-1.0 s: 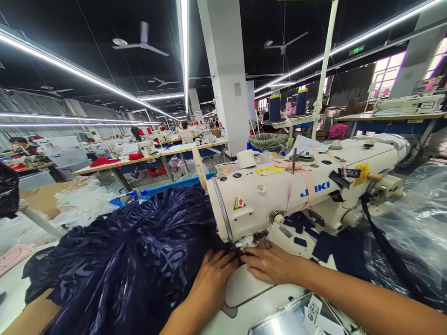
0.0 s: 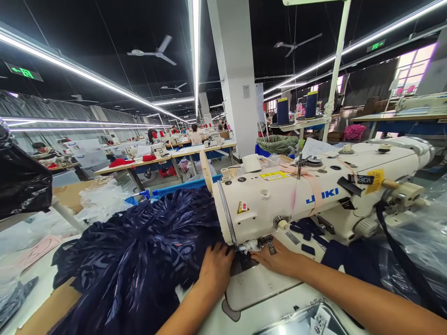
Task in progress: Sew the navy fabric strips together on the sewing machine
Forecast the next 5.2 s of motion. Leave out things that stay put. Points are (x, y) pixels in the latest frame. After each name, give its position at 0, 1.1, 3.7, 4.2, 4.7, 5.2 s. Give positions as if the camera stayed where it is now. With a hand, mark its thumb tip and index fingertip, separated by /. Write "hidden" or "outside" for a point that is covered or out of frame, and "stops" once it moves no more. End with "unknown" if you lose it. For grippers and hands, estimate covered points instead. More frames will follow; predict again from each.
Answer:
navy garment piece with straps: hidden hidden (232, 301) (216, 285) (216, 293) (214, 289)
small navy fabric tab: hidden hidden hidden (272, 253) (246, 255) (244, 258)
left hand: (224, 263)/(233, 257) (225, 256)/(234, 249) (235, 301)/(232, 319) (240, 296)/(257, 284) (244, 309)/(258, 293) (241, 313)/(256, 300)
right hand: (252, 254)/(251, 256) (254, 258)/(247, 256) (241, 313)/(242, 306) (272, 259)/(272, 255) (256, 263)/(253, 267) (253, 263)/(252, 269)

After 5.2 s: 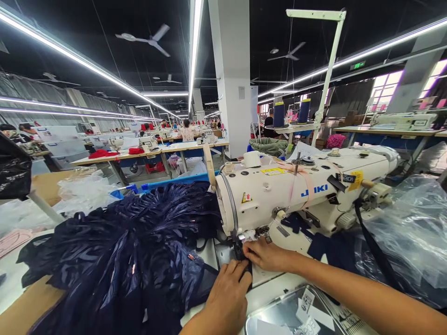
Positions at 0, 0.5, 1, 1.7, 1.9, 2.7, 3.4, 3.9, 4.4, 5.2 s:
navy garment piece with straps: (211, 279) (212, 276) (212, 272) (211, 271) (208, 268) (200, 269) (197, 265) (194, 264) (192, 260) (193, 254)
left hand: (237, 299)/(251, 286) (241, 286)/(252, 274) (242, 276)/(251, 266) (245, 267)/(250, 259) (236, 272)/(251, 263) (227, 268)/(244, 259) (227, 269)/(242, 259) (223, 264)/(241, 257) (227, 252)/(232, 255) (226, 255)/(232, 245)
right hand: (248, 254)/(247, 259) (254, 258)/(244, 258) (257, 253)/(242, 251) (254, 249)/(242, 247) (255, 252)/(242, 247) (252, 258)/(242, 260) (254, 259)/(246, 260) (250, 260)/(241, 255) unknown

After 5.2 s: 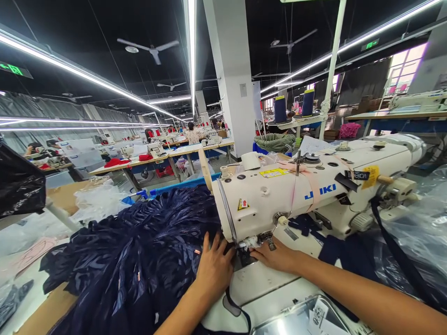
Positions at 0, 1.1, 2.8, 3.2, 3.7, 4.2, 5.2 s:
navy garment piece with straps: hidden hidden hidden (223, 262) (216, 275) stops
small navy fabric tab: hidden hidden hidden (269, 244) (259, 257) (243, 254) (244, 253)
right hand: (250, 253)/(249, 252) (253, 250)/(250, 250) (294, 224)/(291, 225) (279, 244)/(275, 249) (265, 263)/(262, 263) (252, 259)/(252, 265) (263, 262)/(249, 260)

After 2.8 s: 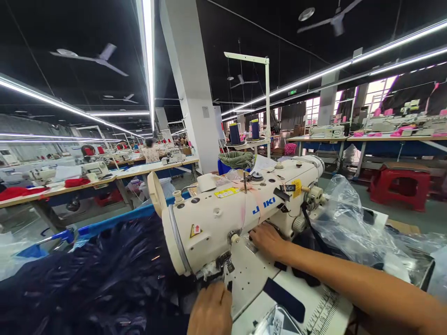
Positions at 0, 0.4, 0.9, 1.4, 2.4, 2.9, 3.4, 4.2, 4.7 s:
navy garment piece with straps: hidden (183, 309) (173, 332) outside (171, 332) (173, 330) (171, 326) (162, 320) (160, 322)
small navy fabric tab: hidden (234, 269) (224, 288) (207, 289) stops
right hand: (256, 240)/(254, 242) (244, 266)/(240, 272) (231, 292)/(228, 294) (217, 293)/(218, 301) (229, 292)/(214, 296) (230, 288)/(212, 291) (224, 285)/(211, 286) (221, 298)/(209, 303) (223, 300)/(213, 303)

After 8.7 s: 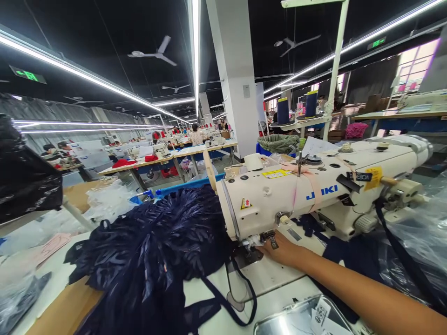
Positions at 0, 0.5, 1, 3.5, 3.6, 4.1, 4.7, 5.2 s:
navy garment piece with straps: hidden hidden outside (214, 273) (214, 276) (218, 282) stops
right hand: (257, 243)/(262, 251) (258, 247)/(255, 249) (271, 280)/(265, 283) (291, 215)/(280, 213) (290, 223)/(281, 222) (258, 255)/(256, 260) (257, 260)/(257, 265) (262, 267)/(254, 267)

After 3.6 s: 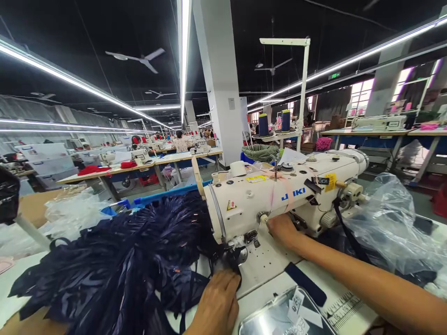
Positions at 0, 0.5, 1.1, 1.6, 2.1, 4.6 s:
left hand: (228, 297)/(244, 280) (229, 311)/(245, 291) (229, 306)/(242, 297) (229, 292)/(242, 285) (233, 286)/(243, 274) unknown
right hand: (270, 226)/(263, 226) (242, 259)/(241, 264) (241, 264)/(241, 269) (245, 270)/(239, 271) (245, 256)/(237, 260) unknown

